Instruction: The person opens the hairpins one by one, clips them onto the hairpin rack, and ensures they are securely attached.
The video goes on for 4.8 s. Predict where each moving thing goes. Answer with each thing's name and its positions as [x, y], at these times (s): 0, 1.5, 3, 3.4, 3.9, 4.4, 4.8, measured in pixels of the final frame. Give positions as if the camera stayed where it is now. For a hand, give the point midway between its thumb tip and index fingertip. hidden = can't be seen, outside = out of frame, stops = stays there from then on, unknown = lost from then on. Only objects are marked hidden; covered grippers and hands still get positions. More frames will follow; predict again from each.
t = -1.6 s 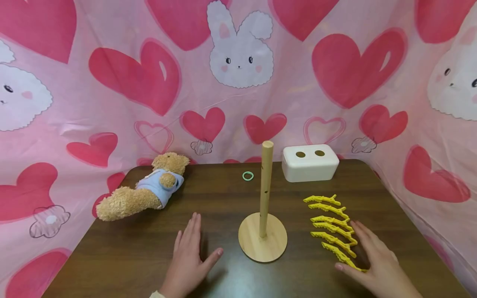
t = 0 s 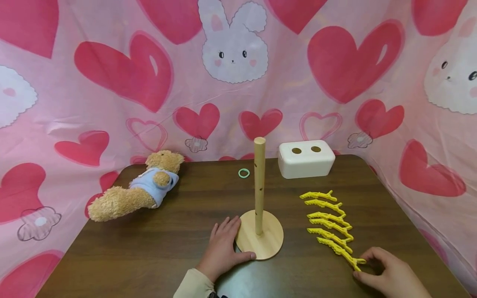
yellow branch-shaped hairpin: [341, 252] [295, 238] [272, 232] [267, 232] [264, 233] stops
right hand: [360, 273] [311, 256] [285, 246] [281, 245] [276, 244] stops

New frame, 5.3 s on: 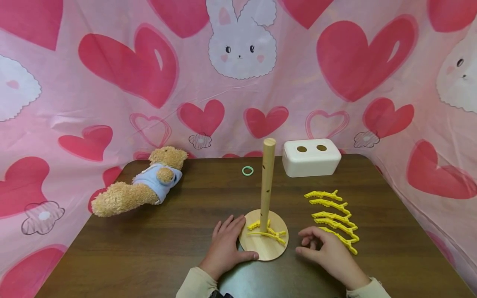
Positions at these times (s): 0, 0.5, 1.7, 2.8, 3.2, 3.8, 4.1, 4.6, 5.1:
yellow branch-shaped hairpin: [338, 237] [338, 237] [338, 238] [313, 226] [304, 227] [289, 228] [282, 227] [276, 227] [268, 228]
right hand: [299, 246] [314, 249] [352, 252] [328, 241] [319, 242] [305, 242] [298, 242] [291, 240] [285, 239]

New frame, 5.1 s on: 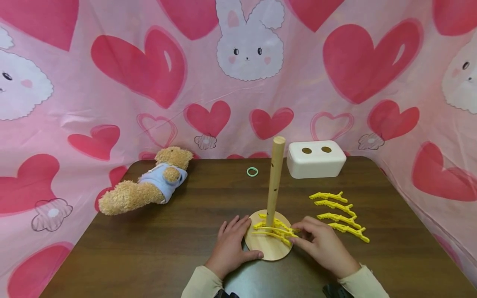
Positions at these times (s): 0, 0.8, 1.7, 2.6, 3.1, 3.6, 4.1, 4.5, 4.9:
yellow branch-shaped hairpin: [349, 229] [349, 229] [349, 229] [349, 229] [349, 229] [349, 229] [352, 225] [346, 221] [340, 220]
right hand: [291, 239] [284, 238] [292, 235] [332, 232] [356, 230] [364, 235] [365, 236] [359, 235] [352, 235]

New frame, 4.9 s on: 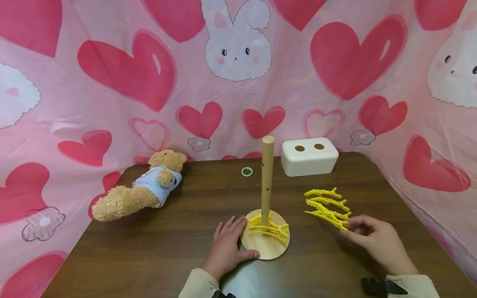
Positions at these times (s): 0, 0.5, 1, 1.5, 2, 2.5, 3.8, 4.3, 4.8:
yellow branch-shaped hairpin: [327, 214] [314, 217] [302, 218] [291, 220] [282, 219] [274, 218] [269, 218] stops
right hand: [346, 230] [334, 231] [321, 232] [309, 232] [299, 231] [291, 227] [294, 225] [315, 219] [339, 215]

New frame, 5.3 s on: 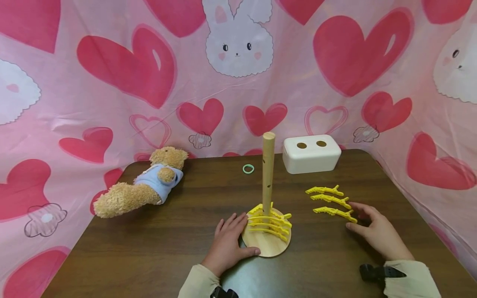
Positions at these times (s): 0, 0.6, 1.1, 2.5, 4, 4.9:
yellow branch-shaped hairpin: [335, 212] [332, 212] [329, 208] [313, 207] [287, 210] [277, 207]
right hand: [349, 214] [351, 222] [348, 217] [331, 220] [304, 220] [294, 216]

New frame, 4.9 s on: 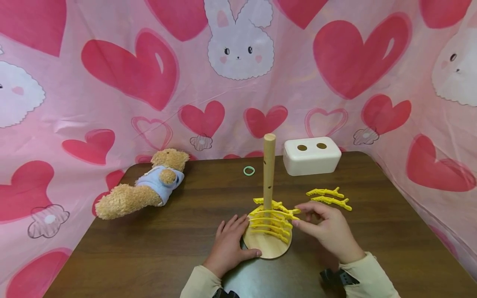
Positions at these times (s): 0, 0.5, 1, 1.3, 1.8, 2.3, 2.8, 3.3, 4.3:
right hand: [295, 217] [290, 216] [289, 216] [290, 216] [306, 209] [326, 201] [340, 197] [344, 202] [340, 200]

